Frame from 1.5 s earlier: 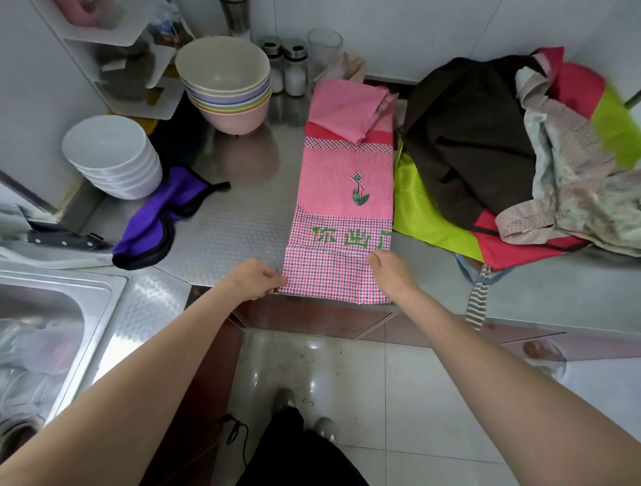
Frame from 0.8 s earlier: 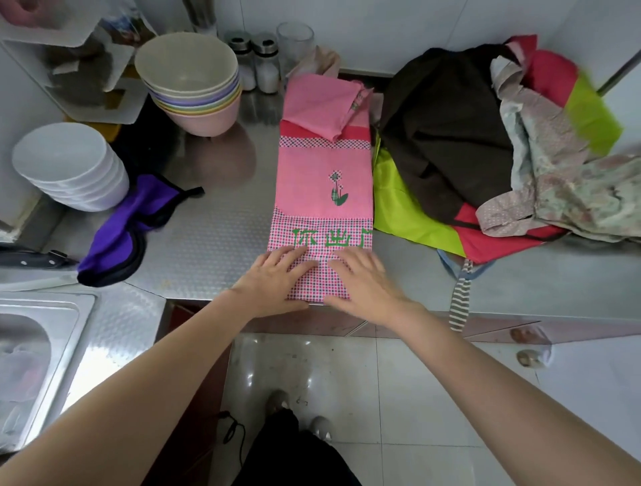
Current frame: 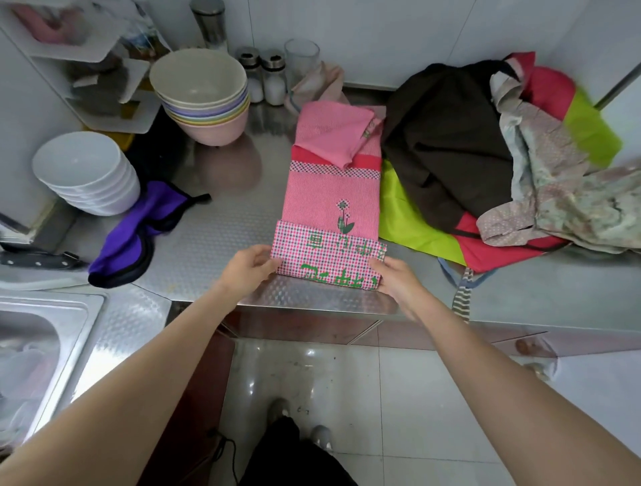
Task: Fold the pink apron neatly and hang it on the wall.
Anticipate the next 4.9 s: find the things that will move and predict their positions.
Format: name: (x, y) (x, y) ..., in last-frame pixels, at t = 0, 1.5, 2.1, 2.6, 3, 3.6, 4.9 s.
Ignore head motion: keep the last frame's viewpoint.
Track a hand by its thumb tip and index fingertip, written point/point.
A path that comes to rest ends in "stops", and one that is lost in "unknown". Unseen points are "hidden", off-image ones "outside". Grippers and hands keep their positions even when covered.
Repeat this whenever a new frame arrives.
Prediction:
pink checkered apron: (334, 200) (332, 196) (330, 227) (328, 229) (326, 227) (327, 228) (326, 234)
left hand: (278, 259)/(279, 253) (289, 268)/(295, 240) (278, 261)/(273, 273) (303, 279)/(314, 259) (293, 260)/(311, 243) (304, 237)/(321, 182) (286, 303)/(293, 261)
right hand: (367, 262)/(358, 262) (361, 279)/(350, 244) (376, 260)/(373, 274) (375, 267)/(383, 258) (327, 290)/(323, 247) (336, 292)/(330, 232) (346, 303)/(338, 264)

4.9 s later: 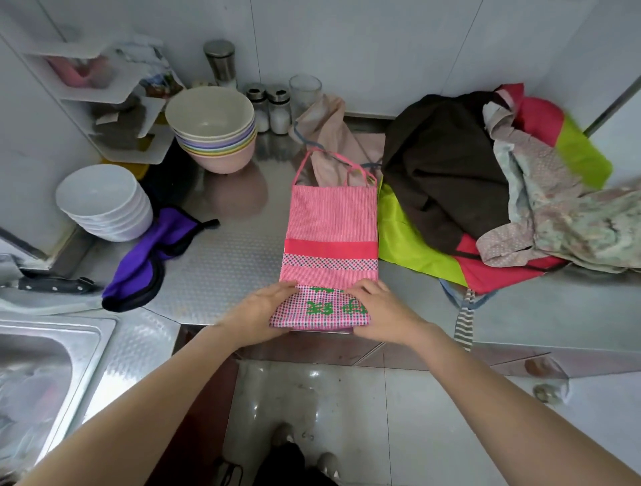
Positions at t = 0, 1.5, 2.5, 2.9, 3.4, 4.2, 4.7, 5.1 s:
pink checkered apron: (330, 258) (331, 247) (327, 274) (324, 276) (339, 291) (345, 273) (345, 228) (308, 191)
left hand: (292, 325)/(298, 283) (310, 294)/(314, 252) (286, 264)/(279, 280) (287, 259)/(274, 247) (316, 273)/(312, 259) (315, 249)/(325, 243) (316, 225)/(320, 216) (278, 187)/(279, 190)
right hand: (350, 325)/(342, 286) (341, 305)/(342, 256) (374, 260)/(376, 273) (371, 257)/(372, 269) (346, 233)/(357, 232) (318, 189)/(319, 184) (312, 78)/(303, 72) (407, 103)/(401, 98)

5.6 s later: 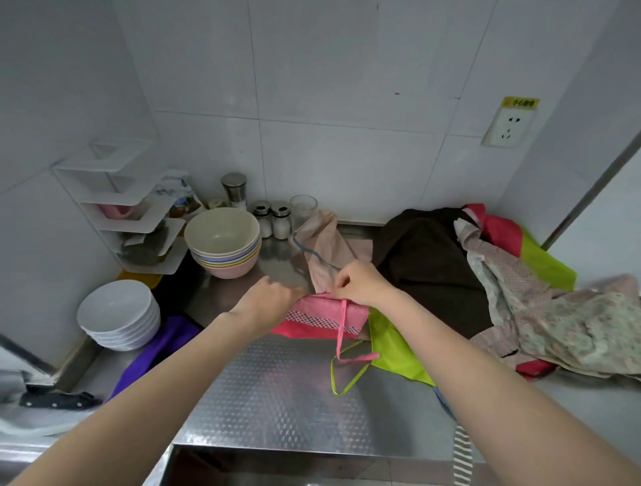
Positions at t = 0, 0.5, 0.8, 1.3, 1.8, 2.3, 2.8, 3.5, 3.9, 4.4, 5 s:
pink checkered apron: (320, 318) (312, 317) (301, 328) (296, 321) (285, 328) (285, 263) (321, 309) (321, 336) (345, 343) (338, 279) (332, 398)
left hand: (287, 293)/(305, 285) (279, 295)/(298, 293) (274, 292)/(290, 297) (263, 298)/(282, 297) (229, 321)/(250, 317) (257, 255)/(259, 255) (307, 272)/(323, 285) (320, 302)/(320, 303) (328, 305)/(333, 310) (315, 283)/(323, 280) (320, 375)/(319, 383)
right hand: (327, 293)/(336, 298) (356, 208)/(349, 211) (357, 221)/(366, 200) (359, 282)/(364, 272) (330, 297)/(338, 295) (322, 263)/(314, 267) (336, 313)/(331, 326) (336, 299)/(346, 299) (356, 178)/(358, 186) (375, 294)/(361, 297) (326, 346)/(316, 355)

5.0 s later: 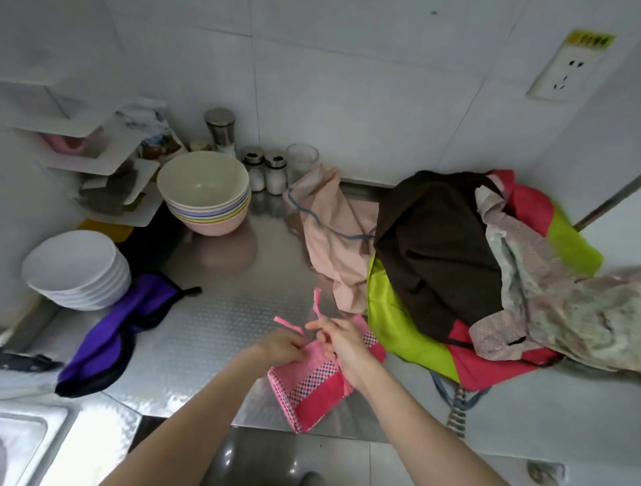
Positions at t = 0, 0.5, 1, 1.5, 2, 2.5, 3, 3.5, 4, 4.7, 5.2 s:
pink checkered apron: (320, 377) (320, 365) (319, 358) (325, 363) (328, 364) (334, 367) (332, 372) (332, 377) (333, 376) (347, 386) (352, 382)
left hand: (308, 351)/(307, 358) (304, 327)/(303, 335) (322, 320)/(321, 331) (325, 311)/(318, 324) (308, 328)/(313, 327) (320, 304)/(322, 313) (330, 324)/(326, 316) (332, 319)/(335, 327) (326, 323)/(330, 327) (345, 310)/(349, 320) (332, 328)/(340, 322)
right hand: (317, 321)/(306, 331) (299, 313)/(314, 336) (309, 305)/(307, 313) (327, 309)/(321, 314) (304, 323)/(308, 334) (329, 313)/(329, 316) (334, 309)/(331, 310) (335, 312)/(328, 317) (322, 325)/(322, 330) (342, 334)/(344, 337) (352, 334)/(354, 332)

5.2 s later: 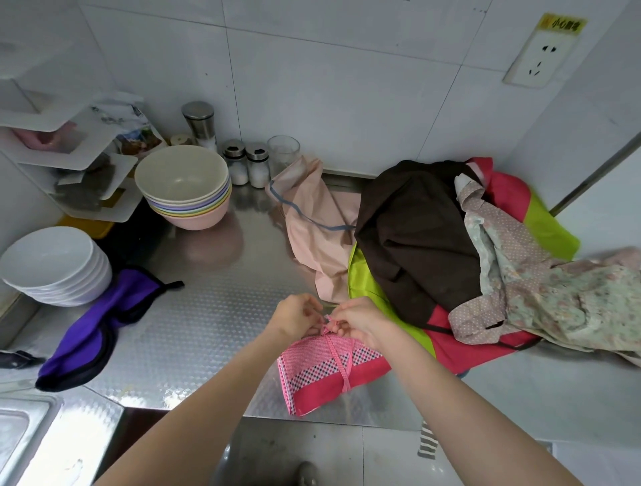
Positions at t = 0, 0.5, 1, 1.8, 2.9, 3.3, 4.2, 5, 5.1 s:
pink checkered apron: (330, 369) (330, 369) (331, 368) (338, 367) (338, 362) (338, 359) (373, 334) outside outside
left hand: (311, 317)/(319, 311) (311, 307)/(313, 301) (313, 300)/(319, 292) (331, 322)/(332, 322) (327, 320)/(329, 310) (337, 318)/(341, 304) (390, 262)/(397, 248) outside outside
right hand: (331, 322)/(332, 320) (332, 321)/(321, 317) (320, 318)/(323, 325) (340, 326)/(334, 320) (340, 319)/(334, 320) (329, 329)/(340, 328) (381, 273)/(393, 274) outside outside

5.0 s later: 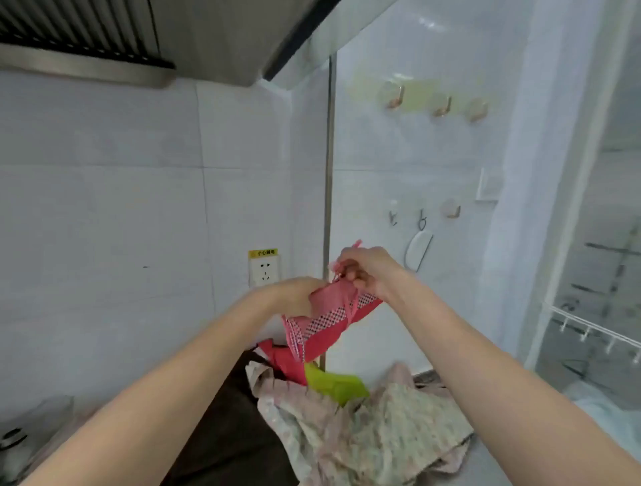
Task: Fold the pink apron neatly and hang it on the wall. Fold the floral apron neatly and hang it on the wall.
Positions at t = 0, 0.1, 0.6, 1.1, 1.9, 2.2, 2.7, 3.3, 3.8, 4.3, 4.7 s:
pink checkered apron: (330, 319) (363, 271) (397, 138) (392, 133) (381, 147) (380, 147) (398, 150) stops
floral apron: (381, 426) (381, 426) (381, 426) (381, 426) (381, 426) (381, 426) (381, 426) (398, 429) (307, 349) (174, 375) (156, 361)
left hand: (316, 311)/(331, 294) (352, 260)/(358, 246) (389, 113)/(383, 107) (382, 106)/(375, 100) (370, 121)/(363, 115) (370, 128)/(357, 107) (230, 349)/(237, 334) outside/(183, 475) (276, 365)/(258, 342) (23, 281)/(19, 277) outside
right hand: (336, 263)/(337, 266) (381, 221)/(383, 222) (414, 88)/(417, 89) (407, 79)/(400, 78) (409, 80)/(395, 78) (404, 104)/(388, 109) (254, 358)/(246, 369) (296, 473)/(307, 451) (261, 248)/(256, 252) (220, 314)/(205, 326) (60, 185)/(33, 189)

